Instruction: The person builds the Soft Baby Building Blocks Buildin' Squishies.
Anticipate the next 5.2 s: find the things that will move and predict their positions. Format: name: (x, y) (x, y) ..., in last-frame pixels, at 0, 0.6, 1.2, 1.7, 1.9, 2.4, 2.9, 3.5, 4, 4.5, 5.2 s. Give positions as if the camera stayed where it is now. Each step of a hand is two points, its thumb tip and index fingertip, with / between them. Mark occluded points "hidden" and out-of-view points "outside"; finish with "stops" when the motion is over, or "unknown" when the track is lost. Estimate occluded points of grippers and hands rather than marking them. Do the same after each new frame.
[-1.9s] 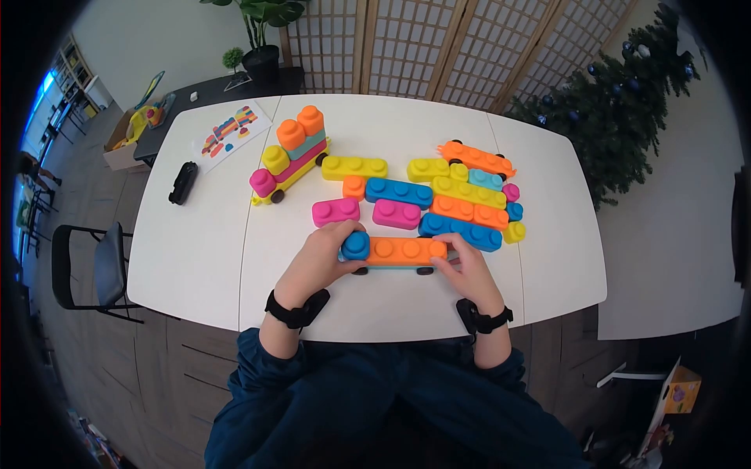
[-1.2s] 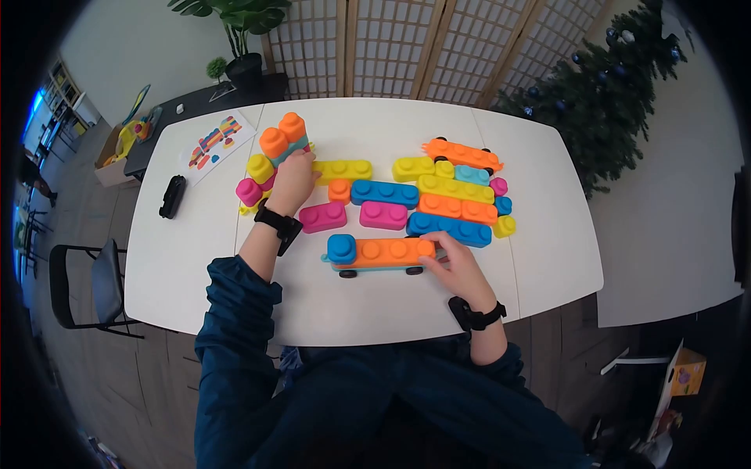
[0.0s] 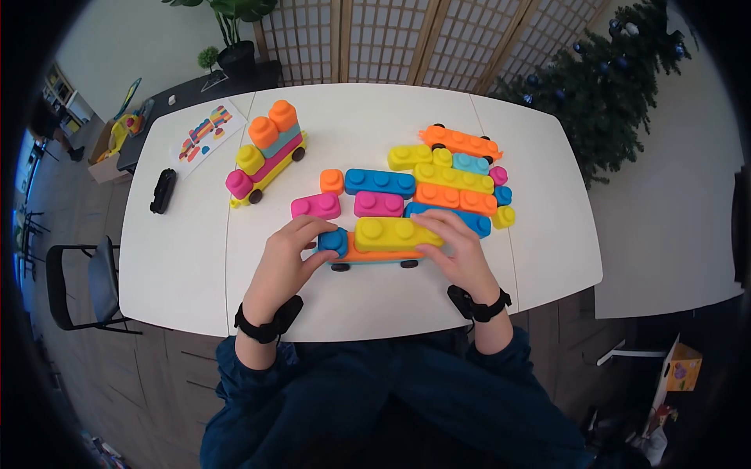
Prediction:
yellow three-stud block: (398, 233) (392, 240) (393, 239) (395, 239) (396, 240) (398, 240) (396, 240) (393, 247) (393, 247) (393, 247) (388, 257)
pink two-stud block: (316, 206) (316, 206) (316, 206) (316, 208) (315, 207) (351, 228) stops
pink two-stud block: (379, 204) (379, 204) (379, 204) (379, 204) (379, 204) (379, 204) (379, 204) (379, 206) (397, 190) (415, 232) (414, 232)
left hand: (335, 254)/(335, 225) (337, 250)/(337, 224) (340, 249)/(339, 221) (309, 218)/(305, 191) (309, 221)/(306, 194) (345, 243)/(343, 212) (343, 254)/(343, 221) (346, 244)/(344, 220) stops
right hand: (419, 245)/(415, 216) (410, 256)/(404, 228) (414, 250)/(407, 223) (413, 250)/(406, 222) (413, 250)/(406, 222) (412, 251)/(404, 224) (410, 252)/(402, 224) (399, 208)/(402, 195) (416, 193)/(417, 178) (430, 239)/(428, 217) (419, 240)/(415, 216)

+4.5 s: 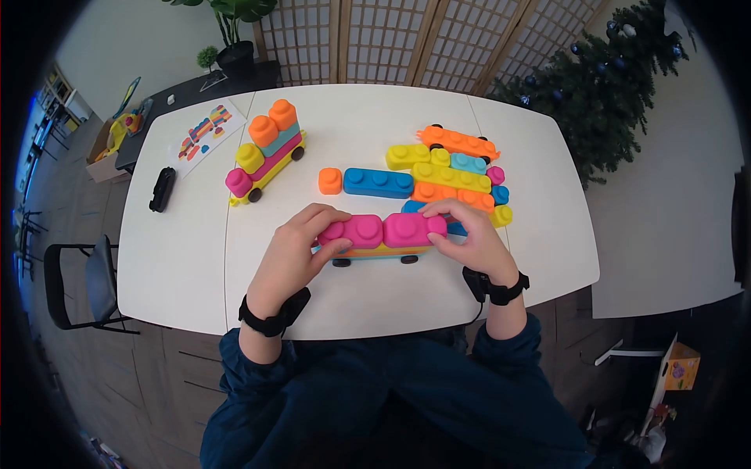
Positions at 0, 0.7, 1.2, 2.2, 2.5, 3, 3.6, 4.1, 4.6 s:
pink two-stud block: (351, 231) (350, 230) (349, 230) (349, 229) (349, 230) (355, 246) stops
pink two-stud block: (414, 230) (413, 229) (412, 229) (412, 229) (412, 229) (413, 244) stops
blue four-stud block: (452, 224) (452, 224) (452, 224) (450, 221) (462, 200) (391, 220) stops
left hand: (348, 241)/(346, 215) (346, 239)/(345, 214) (346, 241)/(338, 208) (344, 239)/(332, 210) (343, 241)/(332, 211) (334, 228)/(324, 182) (336, 234)/(327, 200) (329, 232)/(327, 200) (329, 188)/(329, 156)
right hand: (428, 237)/(427, 215) (418, 238)/(414, 214) (419, 235)/(418, 205) (471, 236)/(474, 212) (484, 227)/(491, 197) (435, 236)/(430, 199) (424, 242)/(419, 206) (426, 228)/(420, 203) (429, 227)/(423, 202)

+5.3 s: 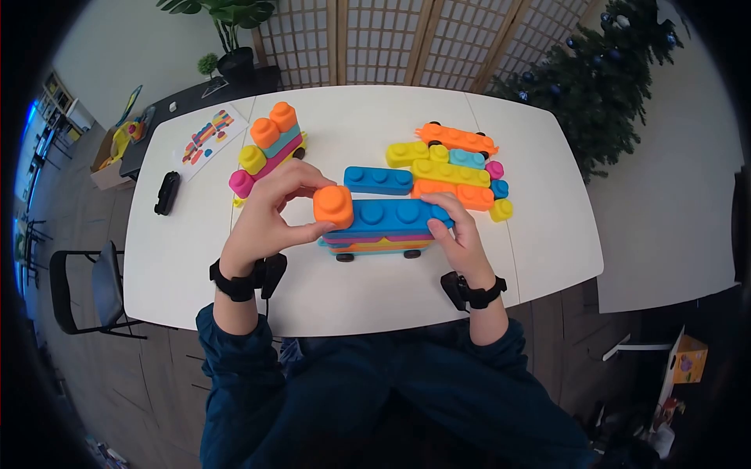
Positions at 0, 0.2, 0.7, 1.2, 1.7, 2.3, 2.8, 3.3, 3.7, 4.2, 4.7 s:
teal wheeled base with long orange block: (379, 251) (379, 252) (378, 257) (378, 251) (370, 121) (367, 132) stops
yellow three-stud block: (392, 245) (392, 245) (392, 245) (392, 244) (384, 108) (379, 120) stops
pink two-stud block: (354, 240) (354, 240) (354, 241) (358, 239) (344, 96) (347, 110) stops
pink two-stud block: (410, 238) (410, 238) (410, 237) (412, 236) (401, 97) (394, 110) stops
blue four-stud block: (388, 217) (388, 218) (387, 219) (388, 215) (373, 73) (372, 92) stops
orange one-stud block: (333, 206) (333, 209) (334, 210) (337, 209) (324, 57) (334, 77) stops
yellow wheeled car with stepped blocks: (270, 152) (270, 152) (270, 152) (270, 152) (270, 152) (270, 152) (287, 143) (274, 153) stops
orange wheeled base: (456, 140) (456, 140) (456, 140) (456, 140) (456, 140) (456, 140) (456, 140) (456, 140) (448, 132) (462, 119) (372, 244)
left hand: (331, 222)/(329, 184) (332, 229)/(328, 192) (335, 232)/(334, 187) (332, 242)/(331, 198) (326, 100)/(318, 72) (334, 109)/(325, 85) (284, 125)/(291, 95) (286, 123)/(289, 93) (325, 163)/(311, 122) (320, 196)/(305, 158) (350, 263)/(355, 217)
right hand: (427, 221)/(421, 196) (426, 220)/(421, 196) (427, 222)/(430, 181) (421, 248)/(420, 223) (409, 123)/(415, 99) (402, 134)/(406, 112) (401, 135)/(404, 113) (414, 124)/(418, 102) (466, 147)/(460, 129) (470, 148)/(469, 120) (395, 252)/(381, 226)

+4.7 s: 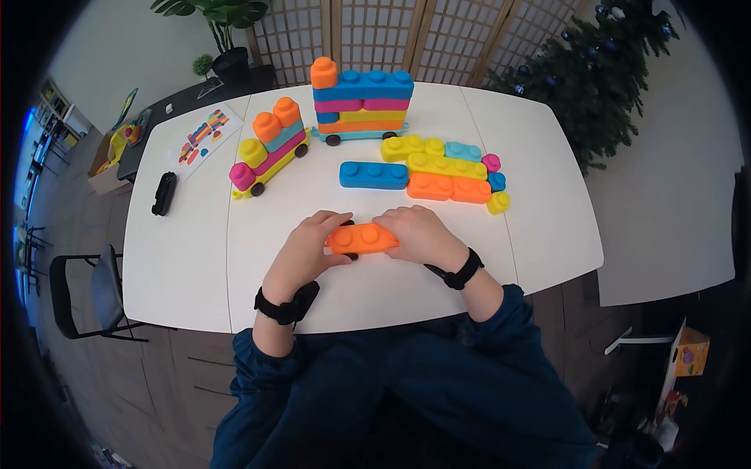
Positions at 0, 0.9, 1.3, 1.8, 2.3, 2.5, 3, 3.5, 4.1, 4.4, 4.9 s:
blue three-stud block: (374, 175) (374, 175) (374, 175) (372, 177) (371, 224) stops
yellow one-stud block: (434, 147) (434, 147) (434, 147) (434, 147) (434, 147) (434, 147) (434, 147) (434, 147) (435, 146) (438, 137) (421, 221)
left hand: (347, 259)/(351, 212) (344, 251)/(346, 221) (343, 247)/(344, 219) (338, 235)/(333, 210) (341, 232)/(338, 203) (341, 237)/(340, 212) stops
right hand: (393, 247)/(378, 221) (420, 234)/(416, 213) (412, 199)/(413, 181) (397, 178)/(398, 164) (400, 226)/(402, 210) (399, 230)/(401, 213) (396, 234)/(397, 215) (398, 231)/(399, 212) (437, 150)/(443, 141) (440, 139)/(449, 131) (428, 226)/(436, 207)

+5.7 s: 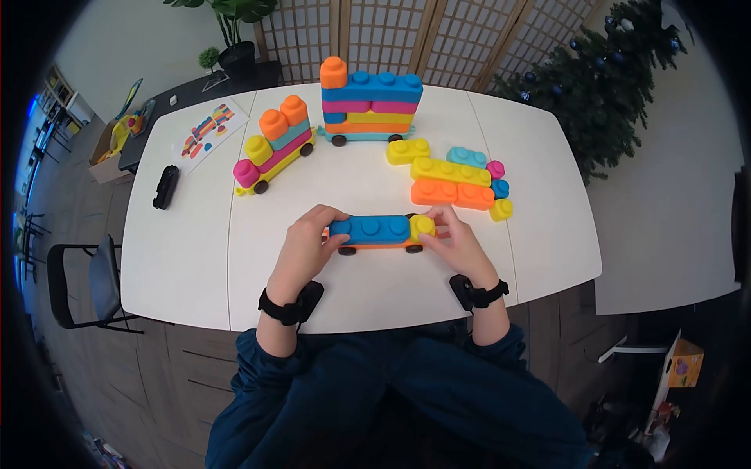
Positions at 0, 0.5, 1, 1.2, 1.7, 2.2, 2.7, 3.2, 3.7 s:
blue three-stud block: (371, 230) (371, 230) (369, 230) (370, 230) (370, 233) (368, 242) (371, 243) (394, 236) (394, 235)
orange two-stud block: (434, 191) (434, 191) (434, 191) (433, 191) (384, 206) (358, 223) stops
orange two-stud block: (475, 196) (475, 196) (475, 196) (475, 196) (475, 196) (475, 196) (475, 196) (472, 197) (448, 198)
left hand: (342, 235)/(343, 214) (341, 235)/(343, 214) (340, 238)/(337, 209) (340, 239)/(337, 214) (347, 237)/(332, 189) (342, 237)/(340, 204) (347, 236)/(342, 202) (350, 233)/(350, 206) (351, 230)/(350, 206)
right hand: (420, 234)/(429, 214) (420, 234)/(429, 215) (446, 207)/(453, 189) (450, 194)/(456, 176) (403, 209)/(411, 189) (371, 227)/(380, 207) (381, 225)/(385, 197) (479, 194)/(488, 181) (461, 192)/(465, 182)

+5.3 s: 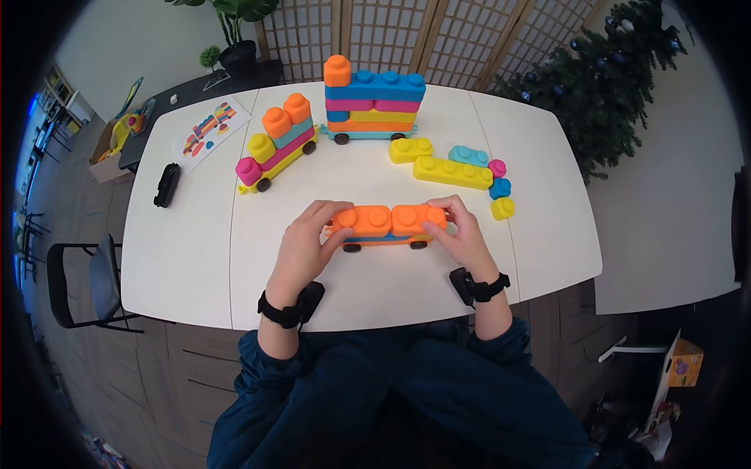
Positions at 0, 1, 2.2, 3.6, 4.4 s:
orange two-stud block: (419, 219) (419, 218) (419, 218) (419, 218) (436, 216)
yellow two-stud block: (411, 150) (411, 150) (368, 208) stops
yellow one-stud block: (502, 209) (502, 209) (502, 209) (502, 207) (412, 212)
left hand: (350, 229)/(349, 203) (351, 228)/(350, 204) (355, 234)/(339, 182) (356, 221)/(354, 194) (351, 219)/(351, 191)
right hand: (423, 221)/(431, 203) (447, 165)/(450, 155) (383, 212)/(394, 193) (494, 211)/(509, 196) (410, 227)/(410, 194)

